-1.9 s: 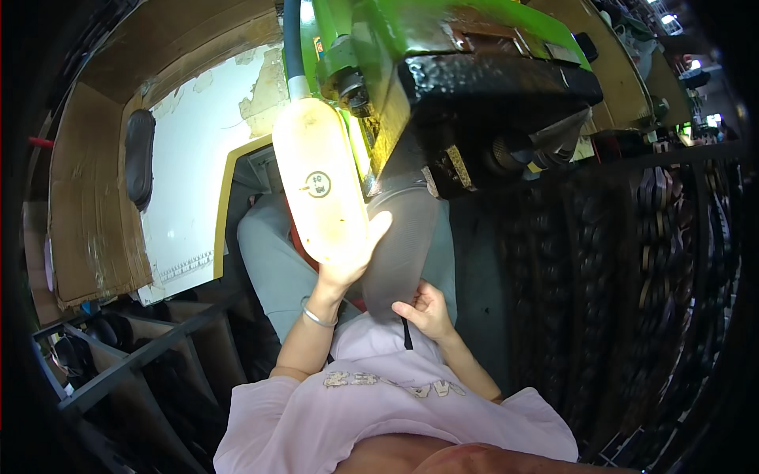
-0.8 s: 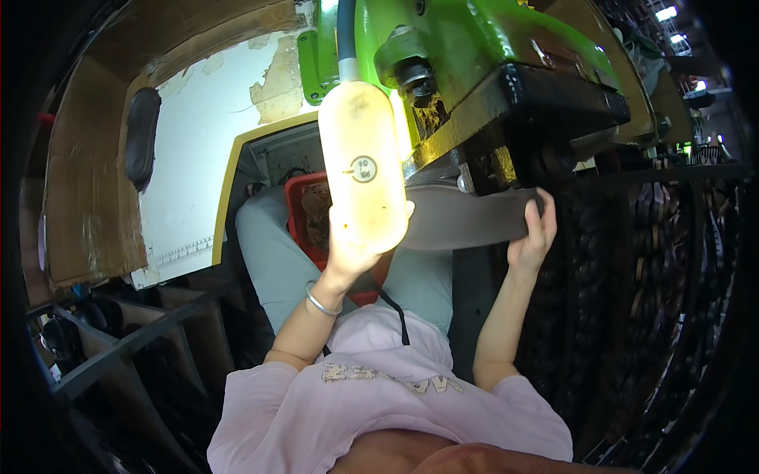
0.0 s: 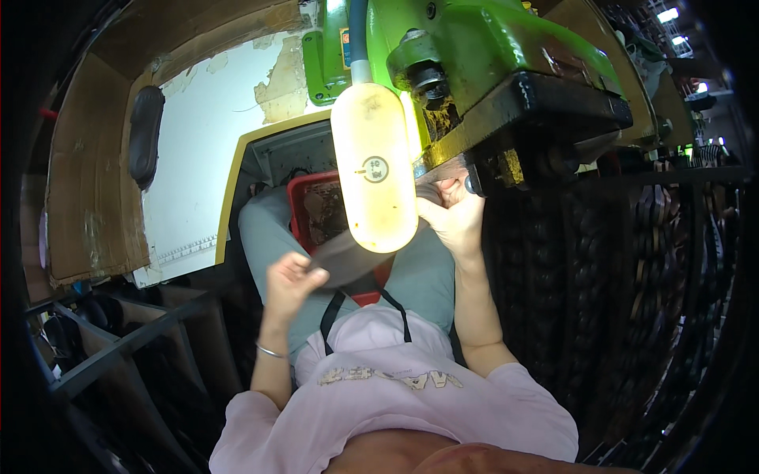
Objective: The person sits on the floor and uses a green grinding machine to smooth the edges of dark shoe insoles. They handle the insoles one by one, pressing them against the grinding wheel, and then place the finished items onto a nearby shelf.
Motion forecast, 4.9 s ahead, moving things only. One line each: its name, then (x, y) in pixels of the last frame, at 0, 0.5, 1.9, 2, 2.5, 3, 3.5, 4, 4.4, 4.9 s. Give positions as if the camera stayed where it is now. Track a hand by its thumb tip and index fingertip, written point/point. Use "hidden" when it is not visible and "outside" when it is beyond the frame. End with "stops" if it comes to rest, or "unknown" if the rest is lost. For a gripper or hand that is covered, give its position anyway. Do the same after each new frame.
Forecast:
dark brown shoe sole: (370, 241) (361, 247) (577, 118) hidden hidden hidden hidden hidden hidden hidden
dark brown shoe sole: (145, 136) (145, 136) (134, 127) (136, 121) (342, 242) (415, 256) (424, 248) (459, 204) (373, 234) (406, 251)
left hand: (325, 273)/(315, 270) (335, 220)/(329, 198) (169, 148)/(146, 143) (162, 131)/(134, 134) (310, 278)/(299, 224) (414, 247)/(409, 228) (410, 223)/(408, 204) (386, 209)/(380, 189) (300, 234)/(295, 215) (411, 209)/(409, 198)
right hand: (409, 198)/(435, 174) (400, 258)/(418, 223) (564, 120)/(570, 124) (587, 144)/(593, 154) (427, 226)/(426, 197) (420, 303)/(425, 284) (438, 297)/(442, 275) (521, 169)/(529, 156) (444, 193)/(455, 171) (420, 206)/(440, 190)

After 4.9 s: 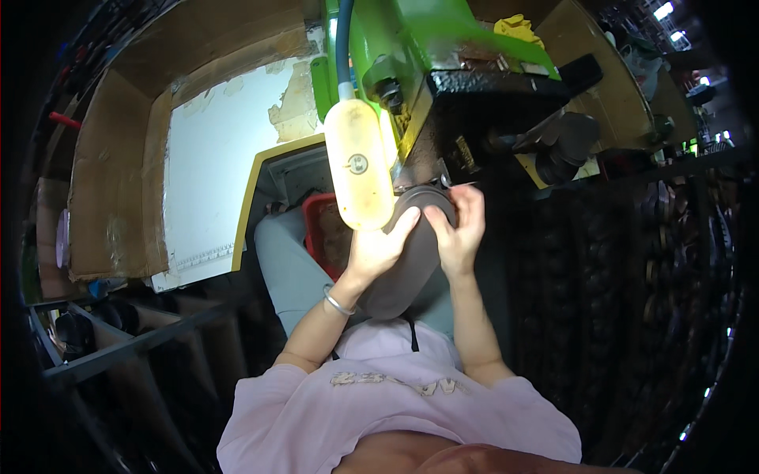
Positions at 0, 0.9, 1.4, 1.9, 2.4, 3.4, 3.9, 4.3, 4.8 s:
dark brown shoe sole: (409, 255) (433, 224) (377, 248) (481, 227) (560, 115) hidden hidden hidden hidden
double stack of trimmed soles: hidden hidden hidden (556, 131) (556, 131) (553, 134) (548, 121) (545, 163) (582, 379)
left hand: (415, 217)/(413, 207) (370, 231)/(362, 208) (343, 277)/(340, 268) (318, 266)/(309, 252) (254, 247)/(244, 243) (504, 122)/(508, 132) (529, 123)/(516, 128) (511, 154)/(498, 157) (573, 366)/(571, 340)
right hand: (423, 215)/(442, 199) (504, 199)/(496, 191) (412, 214)/(419, 193) (535, 208)/(542, 187) (544, 134)/(551, 142) (588, 168)/(575, 166) (564, 132)/(556, 150) (562, 185)/(554, 192) (570, 401)/(558, 397)

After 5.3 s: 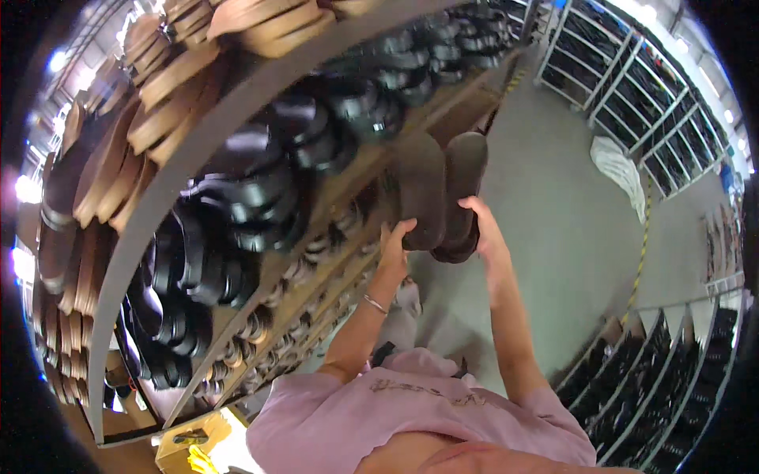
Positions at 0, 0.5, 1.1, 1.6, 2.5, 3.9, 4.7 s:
double stack of trimmed soles: outside outside outside outside (335, 401) hidden hidden
left hand: (412, 227)/(402, 215) (377, 171)/(379, 176) (341, 451)/(346, 444) outside (359, 425)/(348, 416) (441, 180)/(441, 186) (426, 151)/(413, 161)
right hand: (464, 205)/(457, 194) (403, 132)/(403, 136) (396, 248)/(392, 239) (274, 473)/(261, 458) (365, 405)/(364, 382) (481, 134)/(481, 139) (442, 113)/(438, 120)

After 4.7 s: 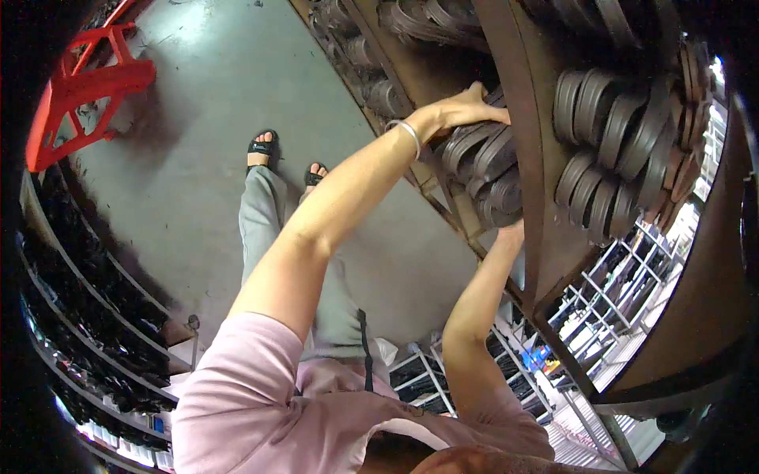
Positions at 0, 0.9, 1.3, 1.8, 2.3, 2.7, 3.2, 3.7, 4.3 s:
bundle of untrimmed soles: (489, 168) (354, 233) (44, 235) hidden hidden hidden hidden hidden hidden
bundle of untrimmed soles: hidden hidden hidden hidden hidden hidden (422, 16) (407, 22) (386, 30)
left hand: (509, 122)/(484, 98) (269, 270)/(304, 208) unknown
right hand: (539, 191)/(526, 178) (402, 271)/(398, 246) (96, 263)/(106, 202) unknown

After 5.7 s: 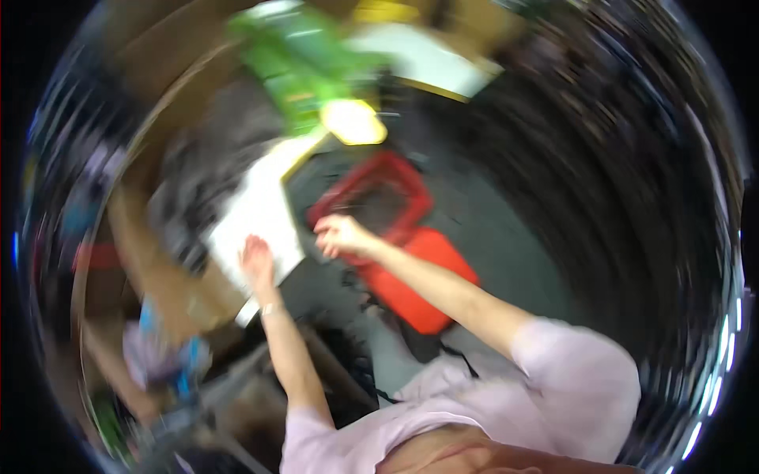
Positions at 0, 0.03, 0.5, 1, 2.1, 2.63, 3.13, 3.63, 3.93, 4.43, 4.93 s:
bundle of untrimmed soles: (596, 197) (596, 197) (596, 197) (586, 208) (583, 225) (278, 230) (192, 182) hidden hidden hidden hidden
bundle of untrimmed soles: (560, 147) (560, 147) (560, 147) (560, 147) (560, 147) (560, 147) (560, 147) (560, 147) (553, 148) (560, 161) (570, 171)
left hand: (240, 247)/(252, 234) (267, 242)/(281, 230) (544, 211)/(547, 218) (581, 188)/(568, 175) (570, 237)/(561, 213) (286, 285)/(256, 270) (206, 221)/(198, 229) (494, 162)/(493, 167) (545, 127)/(527, 125) (552, 128)/(542, 127) (563, 160)/(553, 140)
right hand: (332, 240)/(328, 227) (360, 251)/(359, 242) (602, 245)/(598, 250) (620, 209)/(612, 211) (600, 244)/(585, 244) (317, 238)/(311, 200) (297, 247)/(299, 225) (580, 186)/(577, 191) (583, 158)/(579, 166) (590, 169)/(583, 171) (588, 183)/(581, 181)

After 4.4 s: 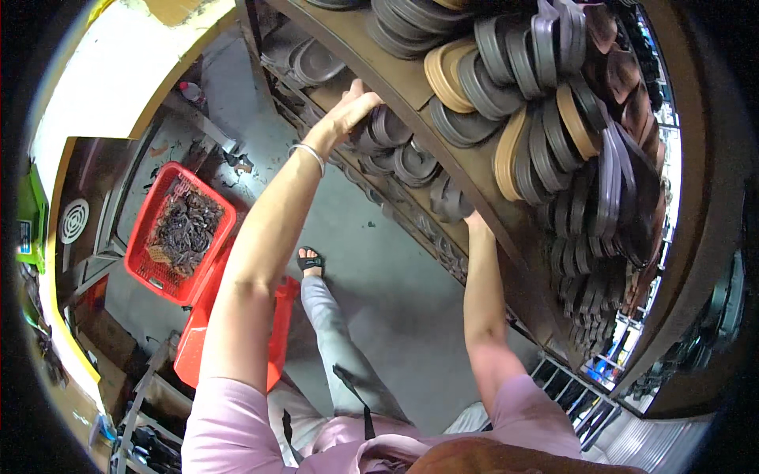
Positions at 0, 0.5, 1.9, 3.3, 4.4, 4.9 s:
bundle of untrimmed soles: (413, 160) (427, 190) (71, 383) hidden hidden hidden
single brown shoe sole: hidden hidden hidden (291, 228) (305, 202) hidden
left hand: (389, 98)/(380, 90) (407, 173)/(396, 121) (94, 417)/(90, 405) (212, 334)/(203, 321) (213, 267)/(210, 257) (341, 34)/(298, 19)
right hand: (488, 170)/(475, 165) (473, 205)/(463, 190) (77, 379)/(76, 345) (297, 233)/(299, 229) (299, 235)/(309, 228) (358, 47)/(372, 54)

